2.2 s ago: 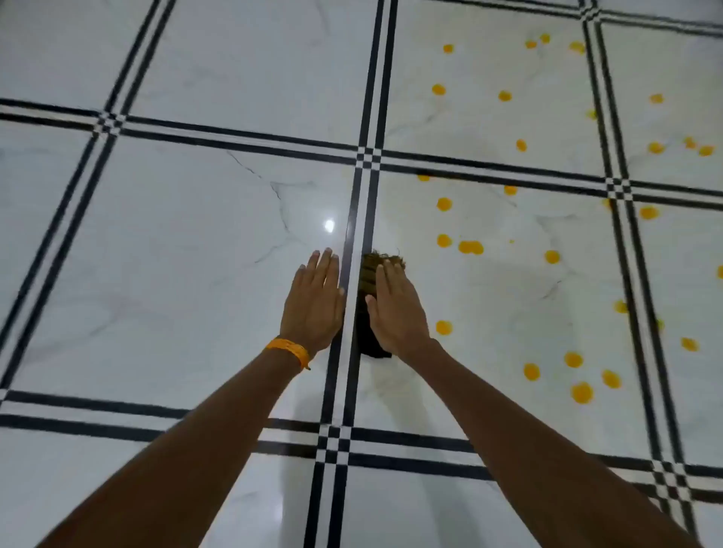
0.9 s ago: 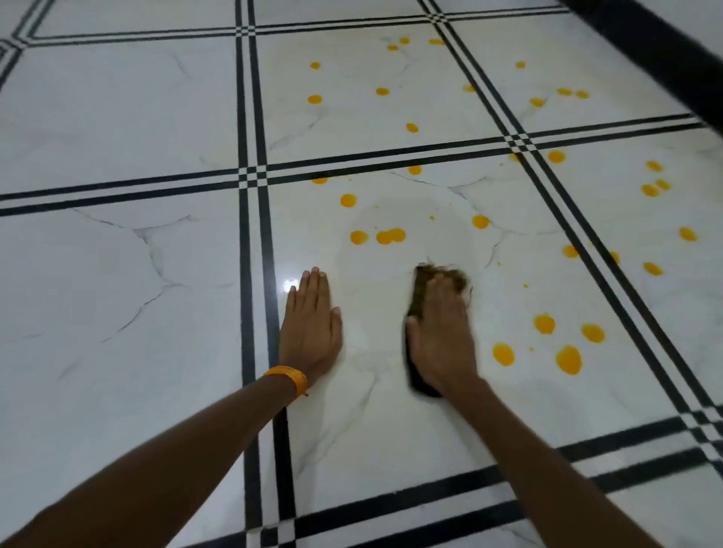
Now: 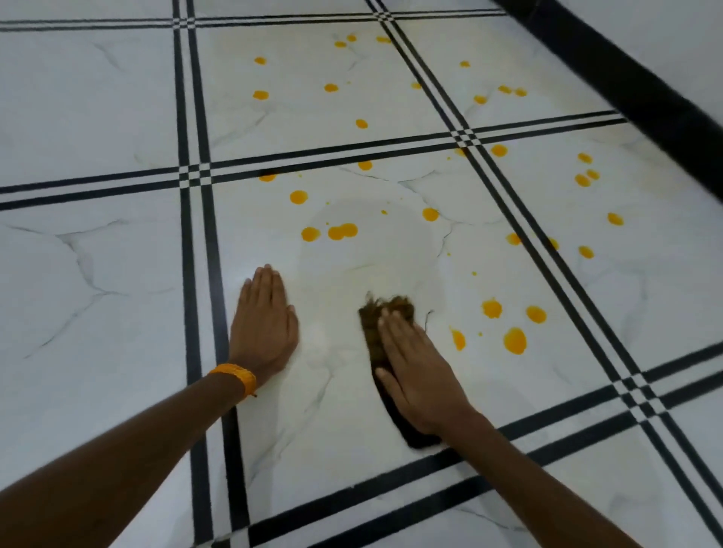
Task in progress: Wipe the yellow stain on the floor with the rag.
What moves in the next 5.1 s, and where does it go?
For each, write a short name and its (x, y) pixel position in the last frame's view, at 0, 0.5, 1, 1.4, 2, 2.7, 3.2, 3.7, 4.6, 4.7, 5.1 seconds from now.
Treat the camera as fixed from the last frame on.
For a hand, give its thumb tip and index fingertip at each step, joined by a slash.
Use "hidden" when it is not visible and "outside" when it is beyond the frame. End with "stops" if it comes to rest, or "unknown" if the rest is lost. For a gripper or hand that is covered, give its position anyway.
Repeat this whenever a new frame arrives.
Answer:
dark brown striped rag: (399, 371) (523, 393) (522, 334) (480, 307) (513, 369) (590, 281) (530, 328) (589, 332) (642, 294) (609, 258) (583, 240)
left hand: (287, 306)/(274, 276) (394, 289)/(377, 253) (389, 289)/(374, 252) (390, 287)/(376, 251) (388, 289)/(374, 255) (451, 300)/(435, 261) (453, 299)/(439, 261) (446, 298)/(434, 263) (481, 275)/(464, 240) stops
right hand: (380, 362)/(387, 320) (503, 379)/(512, 337) (511, 317)/(531, 293) (467, 292)/(481, 265) (496, 354)/(506, 316) (607, 273)/(606, 265) (512, 316)/(534, 297) (567, 321)/(580, 298) (619, 280)/(636, 268) (588, 240)/(609, 240) (565, 228)/(577, 214)

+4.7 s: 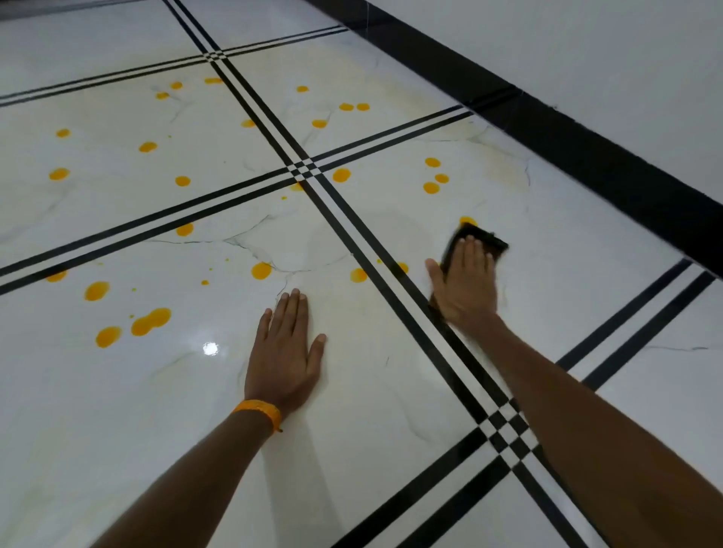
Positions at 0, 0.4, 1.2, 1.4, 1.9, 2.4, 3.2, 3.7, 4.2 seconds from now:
dark brown striped rag: (465, 271) (436, 258) (475, 275) (441, 293) (471, 236) (417, 258) (483, 207) (473, 213) (487, 230)
left hand: (319, 335)/(300, 296) (316, 333)/(301, 295) (317, 333)/(303, 297) (340, 306)/(320, 273) (364, 255)/(345, 227) stops
right hand: (434, 261)/(466, 249) (410, 251)/(429, 229) (458, 270)/(462, 244) (426, 287)/(431, 259) (454, 227)/(472, 214) (401, 256)/(407, 230) (467, 204)/(478, 189) (457, 212)/(463, 189) (469, 223)/(478, 203)

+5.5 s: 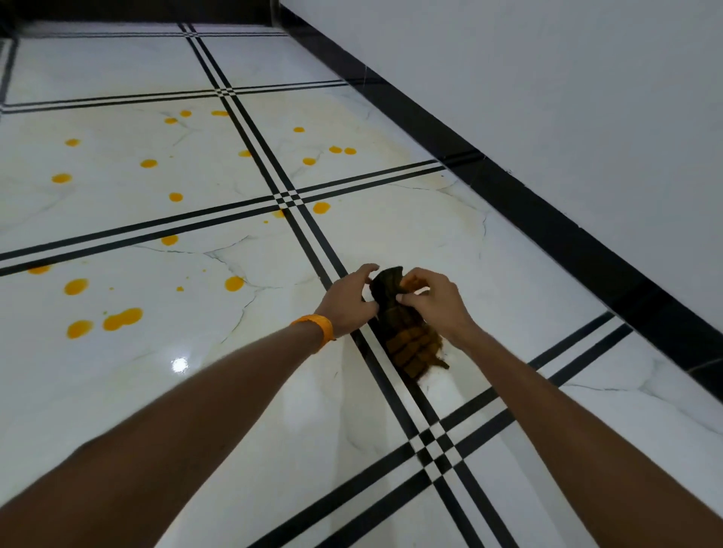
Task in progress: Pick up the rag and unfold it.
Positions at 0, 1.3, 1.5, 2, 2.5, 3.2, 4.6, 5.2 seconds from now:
dark brown striped rag: (404, 325) (387, 282) (380, 285) (407, 285) (395, 259) (417, 273) (411, 231) (401, 252)
left hand: (375, 306)/(377, 266) (388, 231)/(399, 223) (375, 225)/(389, 214) (388, 272)/(375, 266) (424, 197)/(432, 194) (356, 222)/(388, 192) (343, 191)/(365, 172) (354, 214)/(336, 172)
right hand: (399, 297)/(401, 292) (392, 224)/(385, 236) (399, 250)/(391, 245) (433, 208)/(425, 205) (456, 226)/(402, 241) (445, 226)/(440, 197) (479, 207)/(463, 188) (454, 252)/(445, 235)

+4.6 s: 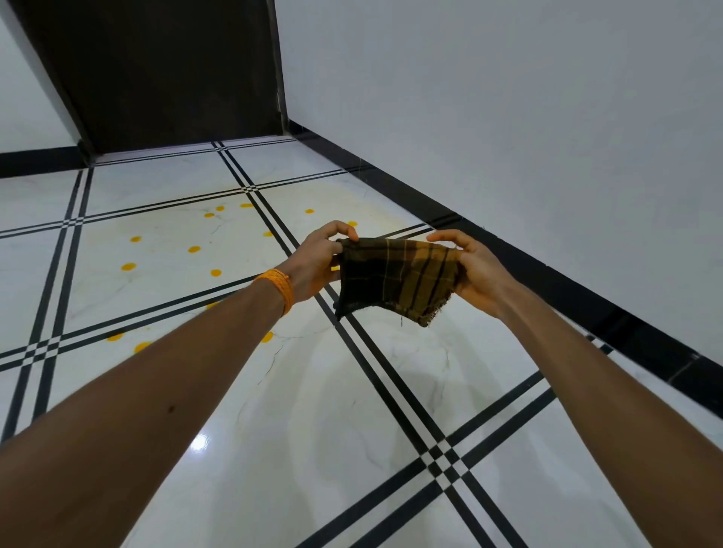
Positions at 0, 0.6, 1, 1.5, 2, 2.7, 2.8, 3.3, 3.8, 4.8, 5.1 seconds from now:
dark brown striped rag: (395, 277) (392, 294) (410, 276) (392, 291) (385, 297) (381, 301) (388, 289) (349, 294) (328, 269) hidden hidden
left hand: (346, 255)/(360, 241) (355, 269)/(341, 242) (364, 232)/(368, 232) (366, 282)/(372, 258) (353, 289)/(355, 274) (367, 300)/(381, 280) (380, 294)/(386, 289) (348, 264)/(356, 253) (320, 253)/(326, 242) unknown
right hand: (442, 256)/(427, 245) (430, 290)/(424, 279) (447, 245)/(418, 255) (413, 286)/(405, 273) (420, 298)/(415, 272) (371, 258)/(369, 262) (381, 246)/(379, 237) (357, 266)/(343, 277) (335, 263)/(331, 240) unknown

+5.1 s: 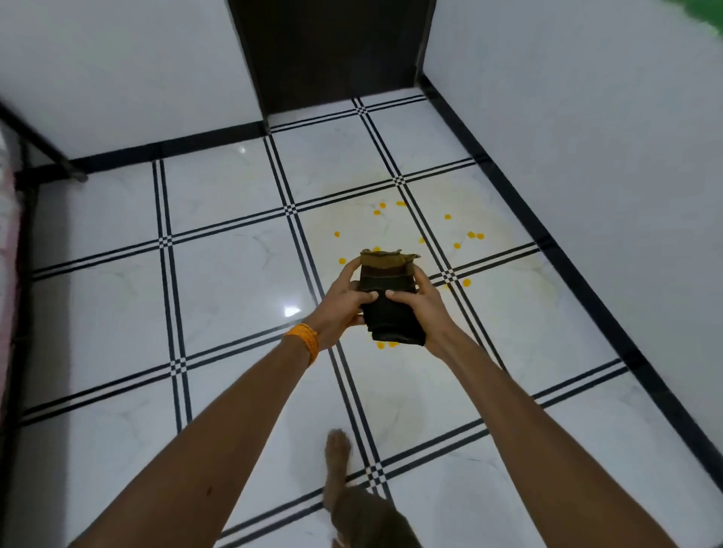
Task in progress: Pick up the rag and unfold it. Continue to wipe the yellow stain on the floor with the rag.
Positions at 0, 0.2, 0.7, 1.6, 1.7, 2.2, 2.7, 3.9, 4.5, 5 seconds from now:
dark brown striped rag: (390, 297) (364, 283) (347, 324) (362, 345) (364, 346) (394, 342) (382, 332) (389, 318) (357, 319) (410, 354)
left hand: (376, 297)/(372, 260) (353, 277)/(350, 247) (338, 319)/(347, 306) (345, 298)/(350, 286) (348, 297)/(352, 285) (348, 299)/(352, 287) (348, 296)/(352, 282) (349, 287)/(355, 276) (349, 287)/(354, 277) (369, 288)/(370, 274)
right hand: (384, 294)/(392, 266) (361, 276)/(369, 258) (348, 321)/(355, 312) (358, 332)/(372, 327) (360, 333)/(375, 328) (390, 328)/(409, 329) (375, 317)/(394, 318) (385, 307)/(400, 304) (351, 311)/(360, 301) (407, 342)/(420, 339)

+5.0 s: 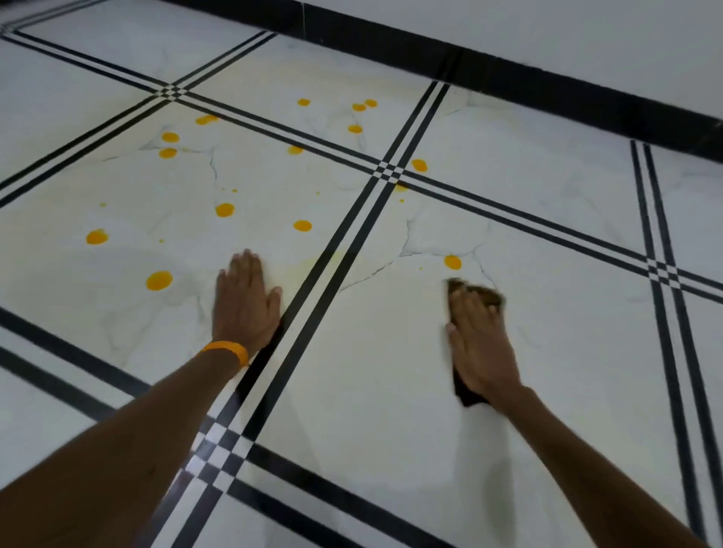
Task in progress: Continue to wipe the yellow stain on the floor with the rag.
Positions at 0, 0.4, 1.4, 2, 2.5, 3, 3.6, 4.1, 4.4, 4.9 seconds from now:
dark brown striped rag: (476, 341) (397, 301) (385, 224) (298, 259) (350, 258) (437, 199) (438, 167) (376, 192) (412, 181) (384, 203)
left hand: (275, 289)/(253, 261) (272, 287)/(251, 255) (267, 273)/(252, 258) (252, 247)/(241, 222) (255, 247)/(242, 224) (325, 203)/(305, 182) (321, 195)/(299, 173) (319, 194)/(297, 174) (321, 195)/(299, 176) (313, 192)/(292, 176)
right hand: (451, 323)/(457, 299) (369, 294)/(375, 262) (351, 214)/(367, 195) (261, 257)/(270, 228) (328, 260)/(319, 235) (413, 183)/(424, 173) (417, 149)/(436, 142) (355, 183)/(360, 165) (386, 165)/(400, 155) (359, 197)/(363, 175)

